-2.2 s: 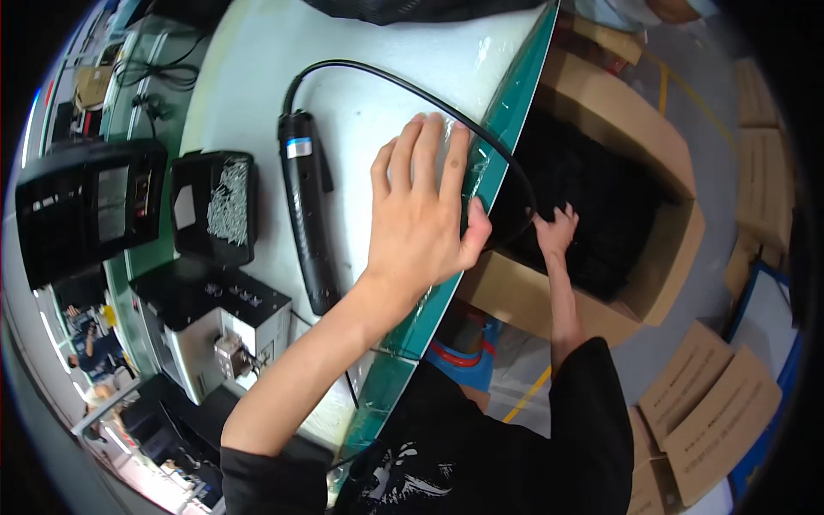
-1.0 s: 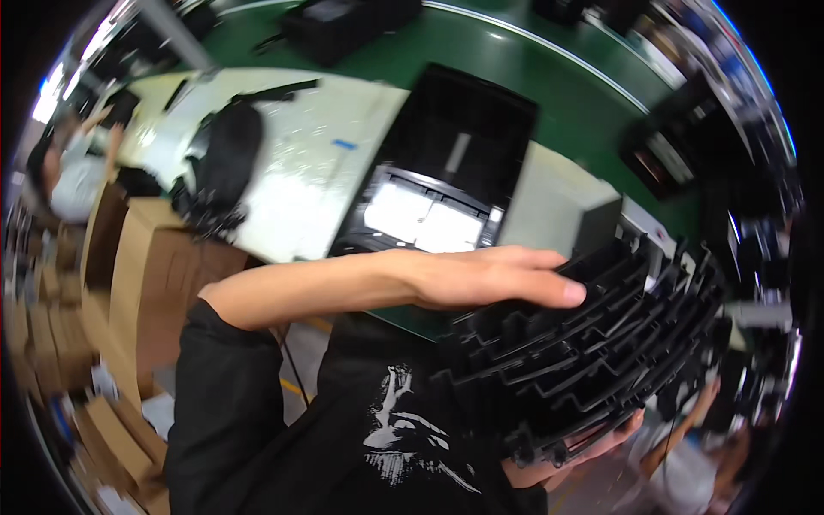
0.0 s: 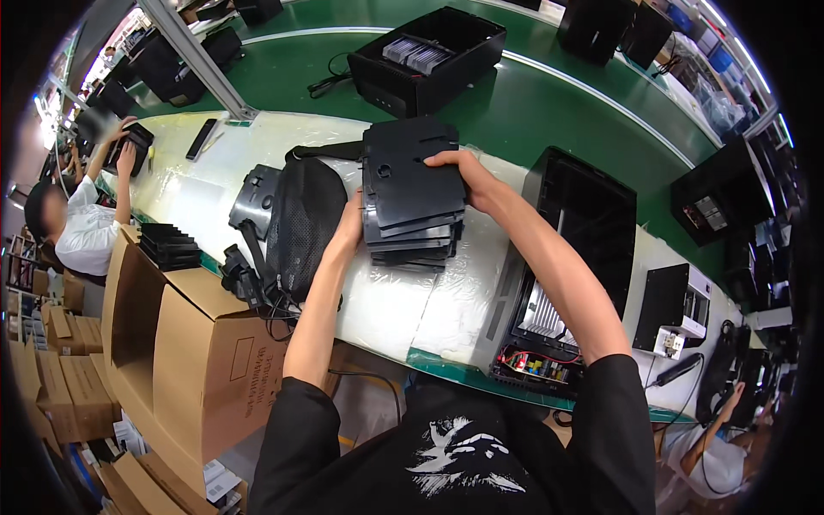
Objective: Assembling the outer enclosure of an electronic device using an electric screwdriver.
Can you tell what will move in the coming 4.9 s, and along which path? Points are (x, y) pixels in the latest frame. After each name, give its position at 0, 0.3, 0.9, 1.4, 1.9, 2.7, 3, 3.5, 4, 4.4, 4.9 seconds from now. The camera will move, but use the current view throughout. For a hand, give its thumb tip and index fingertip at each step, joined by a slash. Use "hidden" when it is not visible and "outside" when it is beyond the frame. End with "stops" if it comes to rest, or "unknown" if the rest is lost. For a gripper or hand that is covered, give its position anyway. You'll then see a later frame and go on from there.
stack of black plastic panels: (413, 193) (422, 193) (421, 189) (395, 211) (403, 214) (393, 195) stops
black plastic divider panel: hidden hidden hidden (378, 217) (393, 221) (530, 166) (615, 217) (579, 239) (573, 239) (562, 239) (553, 235)
left hand: (360, 190)/(382, 196) (375, 197)/(385, 199) (356, 186)/(366, 183) (342, 199)/(355, 206) (356, 173)/(357, 176) (487, 194)/(461, 142) (562, 195)/(559, 158) (535, 207)/(535, 181) (527, 211)/(527, 188) (521, 213)/(522, 187) (512, 212)/(516, 191)
right hand: (428, 159)/(421, 164) (434, 162)/(440, 160) (429, 165)/(462, 157) (398, 204)/(449, 183) (422, 202)/(446, 180) (595, 190)/(590, 153) (660, 271)/(677, 246) (619, 284)/(628, 269) (614, 282)/(624, 271) (612, 280)/(625, 266) (608, 275)/(624, 268)

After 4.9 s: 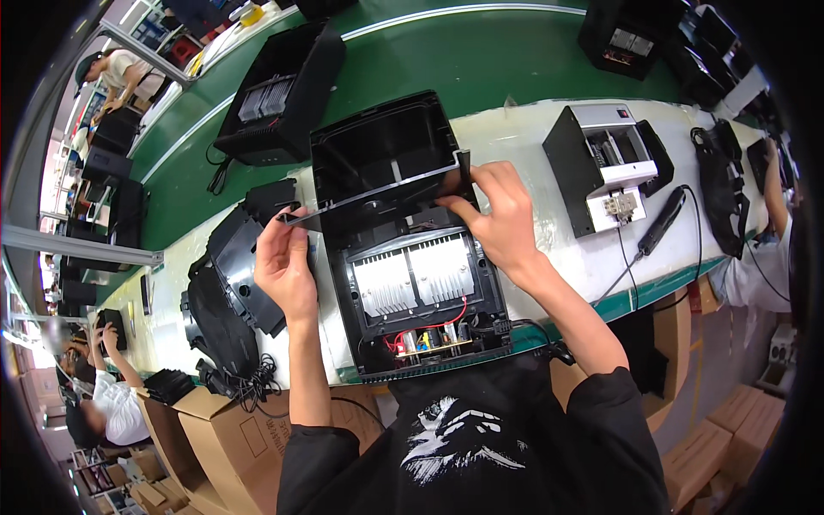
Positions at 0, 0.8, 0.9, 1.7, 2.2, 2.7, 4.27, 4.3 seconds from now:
black plastic divider panel: (382, 200) (388, 210) (403, 213) (401, 218) (401, 218) (401, 218) (435, 206) (435, 206)
black device enclosure with heatsinks: (406, 238) (406, 238) (406, 238) (406, 238) (408, 246) (447, 239) (443, 247) (444, 247)
black electric screwdriver: (662, 221) (662, 221) (662, 221) (662, 221) (684, 234) (756, 264) (739, 430) (726, 423)
left hand: (298, 227)/(286, 209) (304, 238)/(294, 211) (334, 224)/(339, 200) (349, 300)/(321, 251) (358, 329)/(328, 262) (391, 325)/(363, 258) stops
right hand: (453, 199)/(463, 180) (442, 207)/(444, 162) (453, 206)/(450, 184) (665, 168)/(680, 168) (683, 230)/(679, 233) unknown

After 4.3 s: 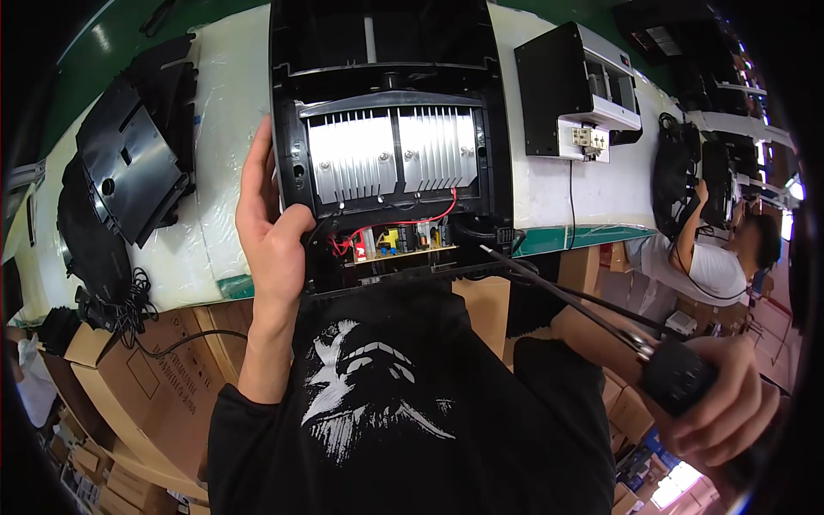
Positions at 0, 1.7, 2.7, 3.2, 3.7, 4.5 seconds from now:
black plastic divider panel: (384, 73) (392, 76) (383, 76) (401, 72) (407, 63) (419, 58)
black device enclosure with heatsinks: (389, 122) (395, 128) (392, 124) (402, 121) (405, 116) (418, 120)
black electric screwdriver: (706, 406) (647, 342) (727, 167) (749, 201) (664, 477) (457, 411)
left hand: (302, 211)/(275, 122) (308, 215)/(280, 117) (304, 217)/(273, 122) (316, 217)/(286, 117) (315, 204)/(291, 116) (330, 205)/(298, 111)
right hand: (716, 467)/(721, 442) (639, 449)/(741, 295) (773, 196)/(733, 146) unknown

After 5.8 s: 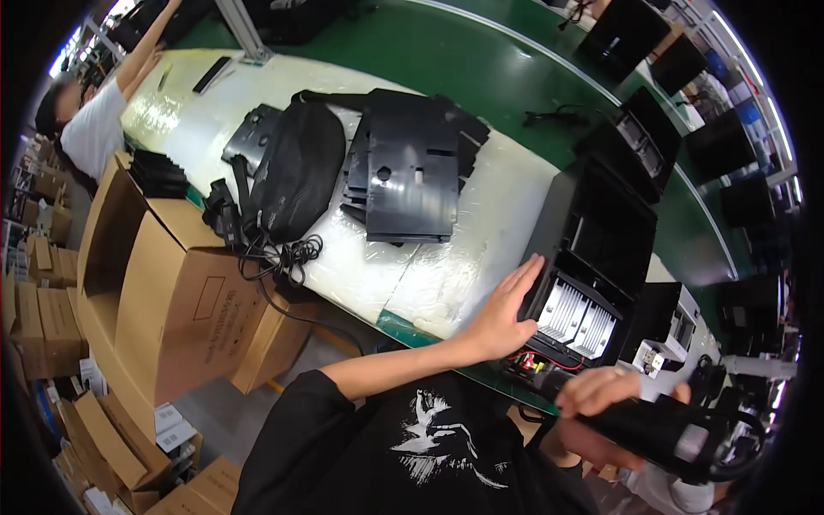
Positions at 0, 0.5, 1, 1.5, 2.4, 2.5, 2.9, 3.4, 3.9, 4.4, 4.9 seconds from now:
black plastic divider panel: (597, 274) (566, 307) (558, 345) (563, 358) (571, 355) (572, 357) (570, 361) (553, 372) stops
black device enclosure with heatsinks: (582, 277) (555, 311) (553, 341) (564, 346) (575, 342) (574, 343) (572, 340) (556, 340) stops
black electric screwdriver: (631, 421) (674, 503) (700, 458) (739, 360) (713, 501) (708, 501) (705, 449) (675, 417) (671, 407) (664, 413) (667, 403)
left hand: (528, 319)/(540, 258) (488, 268)/(539, 253) (591, 260)/(601, 284) (622, 307)/(620, 332) (515, 369)/(550, 302) (515, 369)/(551, 304) (512, 366)/(554, 317) (507, 366)/(526, 361) stops
right hand: (637, 478)/(692, 362) outside/(694, 493) (690, 488)/(706, 433) (754, 364)/(753, 335) unknown

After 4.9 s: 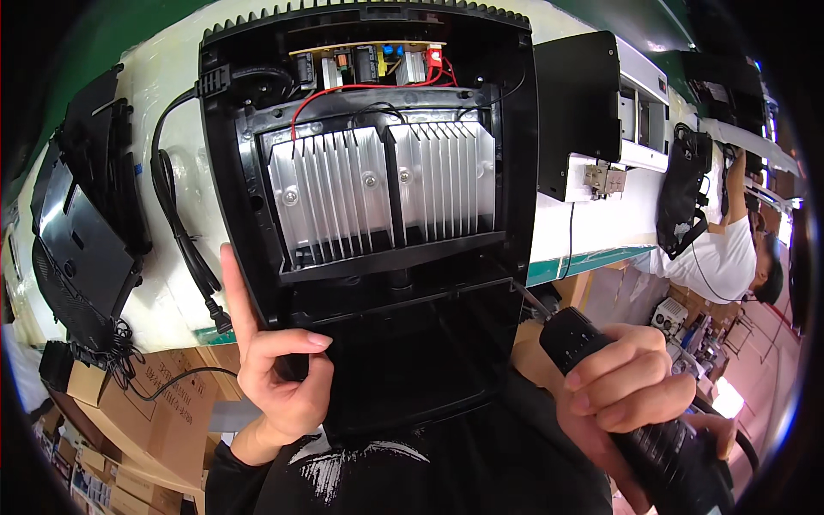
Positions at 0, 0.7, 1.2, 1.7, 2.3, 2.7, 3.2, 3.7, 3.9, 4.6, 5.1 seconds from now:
black plastic divider panel: (402, 303) (408, 287) (396, 285) (400, 280) (389, 299) (381, 306) (365, 308) (354, 312) (352, 312) (329, 312) (349, 293)
black device enclosure with heatsinks: (384, 245) (393, 247) (389, 244) (390, 248) (375, 274) (366, 279) (356, 263) (353, 265) (355, 264) (324, 262) (315, 272)
black electric screwdriver: (628, 406) (677, 464) (717, 361) (776, 194) hidden (728, 474) outside outside outside outside outside
left hand: (309, 347)/(312, 345) (308, 339)/(315, 324) (319, 359)/(249, 287) (312, 371)/(257, 275) (307, 351)/(267, 263) (306, 356)/(264, 263) (308, 361)/(271, 272) (308, 362)/(274, 274) (306, 362)/(269, 274) (314, 360)/(274, 276) unknown
right hand: (609, 468)/(617, 408) outside/(698, 484) (704, 424)/(726, 335) unknown

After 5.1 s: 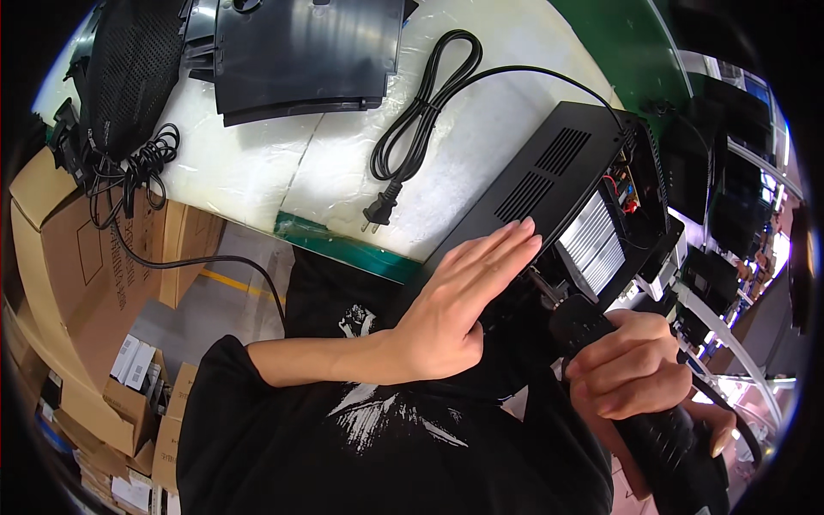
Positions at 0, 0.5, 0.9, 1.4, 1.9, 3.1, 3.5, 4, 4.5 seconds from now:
black plastic divider panel: (557, 279) (574, 275) (588, 271) (602, 230) (603, 230) (591, 214) (589, 211) (599, 229) (601, 232)
black device enclosure with heatsinks: (562, 256) (560, 259) (591, 255) (593, 241) (591, 242) (574, 233) (571, 231) (582, 246) (590, 244)
black electric screwdriver: (640, 406) (670, 412) (658, 458) (650, 414) (715, 324) (627, 439) (619, 437) (620, 434) (628, 455)
right hand: (576, 409)/(597, 399) (656, 496)/(660, 466) (630, 502)/(676, 464) (638, 450)/(663, 397) (729, 339)/(729, 310) (601, 505)/(667, 445) (600, 496)/(664, 441) (601, 485)/(660, 433) (613, 503)/(667, 457)

